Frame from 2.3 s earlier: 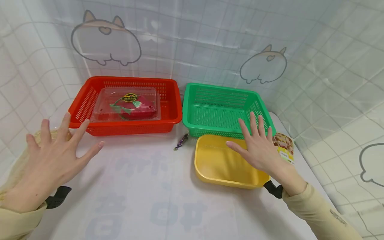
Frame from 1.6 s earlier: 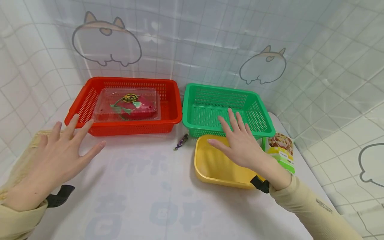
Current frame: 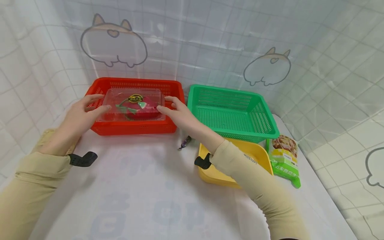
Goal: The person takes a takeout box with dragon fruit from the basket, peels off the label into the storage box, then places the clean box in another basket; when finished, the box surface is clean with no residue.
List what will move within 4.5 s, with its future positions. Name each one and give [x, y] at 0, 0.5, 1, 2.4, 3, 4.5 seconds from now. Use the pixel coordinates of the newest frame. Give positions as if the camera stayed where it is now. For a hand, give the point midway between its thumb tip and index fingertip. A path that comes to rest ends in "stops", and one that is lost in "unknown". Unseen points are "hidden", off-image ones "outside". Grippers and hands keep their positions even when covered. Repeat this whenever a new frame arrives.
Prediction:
left hand: [98, 97] [102, 91] [104, 91] [107, 96] stops
right hand: [155, 102] [150, 99] stops

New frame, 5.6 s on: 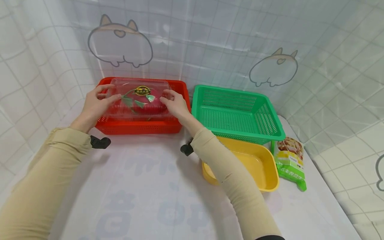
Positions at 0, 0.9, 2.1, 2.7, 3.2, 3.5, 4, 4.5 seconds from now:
clear takeout box with dragon fruit: [138, 99] [141, 92] [140, 108] [141, 120] [140, 130] [140, 137] [143, 153] [143, 160]
black and yellow sticker label: [142, 91] [146, 82] [145, 96] [147, 108] [145, 120] [146, 128] [149, 142] [149, 151]
left hand: [110, 88] [111, 79] [105, 96] [105, 108] [103, 119] [104, 129] [111, 142] [114, 150]
right hand: [156, 93] [162, 84] [163, 96] [165, 108] [164, 119] [164, 127] [165, 141] [164, 150]

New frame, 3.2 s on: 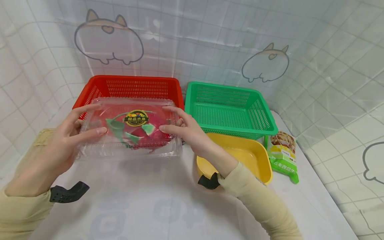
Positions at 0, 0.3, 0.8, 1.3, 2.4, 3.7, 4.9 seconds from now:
clear takeout box with dragon fruit: [131, 129] [131, 136] [136, 152] [136, 159] stops
black and yellow sticker label: [136, 118] [137, 126] [141, 141] [141, 150] stops
left hand: [92, 118] [93, 129] [102, 143] [105, 151] stops
right hand: [156, 117] [156, 125] [158, 140] [157, 149] [158, 150] [135, 153] [139, 149]

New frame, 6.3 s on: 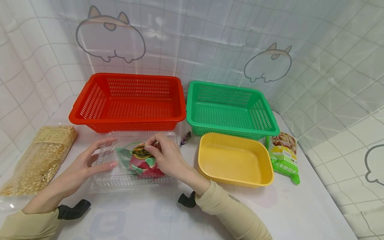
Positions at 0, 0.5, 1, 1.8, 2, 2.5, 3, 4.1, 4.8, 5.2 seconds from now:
black and yellow sticker label: [142, 151] [142, 151] [141, 151] [143, 147] [144, 147] [147, 146] [168, 140] [209, 133] [213, 145] [211, 149]
right hand: [140, 149] [140, 149] [140, 149] [140, 140] [142, 141] [137, 145] [160, 139] [201, 135] [205, 147] [204, 150]

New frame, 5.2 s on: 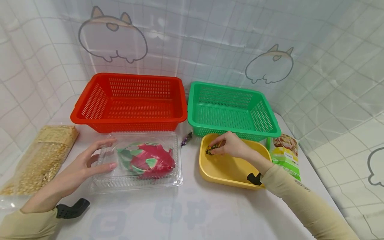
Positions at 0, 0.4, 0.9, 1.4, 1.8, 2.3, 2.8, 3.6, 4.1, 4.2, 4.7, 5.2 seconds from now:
right hand: [205, 151] [205, 152] [205, 153] [204, 155] [203, 154] [204, 154] [207, 155] [210, 155] [212, 157] [212, 157] [210, 153] [180, 142]

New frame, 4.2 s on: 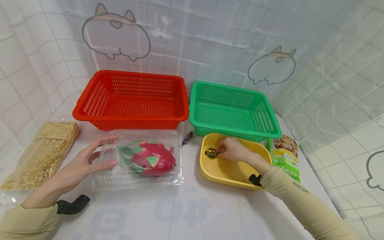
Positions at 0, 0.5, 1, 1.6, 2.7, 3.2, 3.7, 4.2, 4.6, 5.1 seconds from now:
clear takeout box with dragon fruit: [139, 159] [139, 159] [139, 159] [139, 159] [141, 159] [147, 153] [151, 149] [155, 144] [165, 141] [178, 135]
left hand: [108, 148] [108, 149] [108, 149] [108, 149] [106, 148] [100, 144] [101, 142] [107, 137] [116, 135] [128, 126]
right hand: [213, 156] [210, 152] [182, 141] [166, 152] [168, 149] [173, 144] [183, 136] [188, 135] [197, 132] [212, 127]

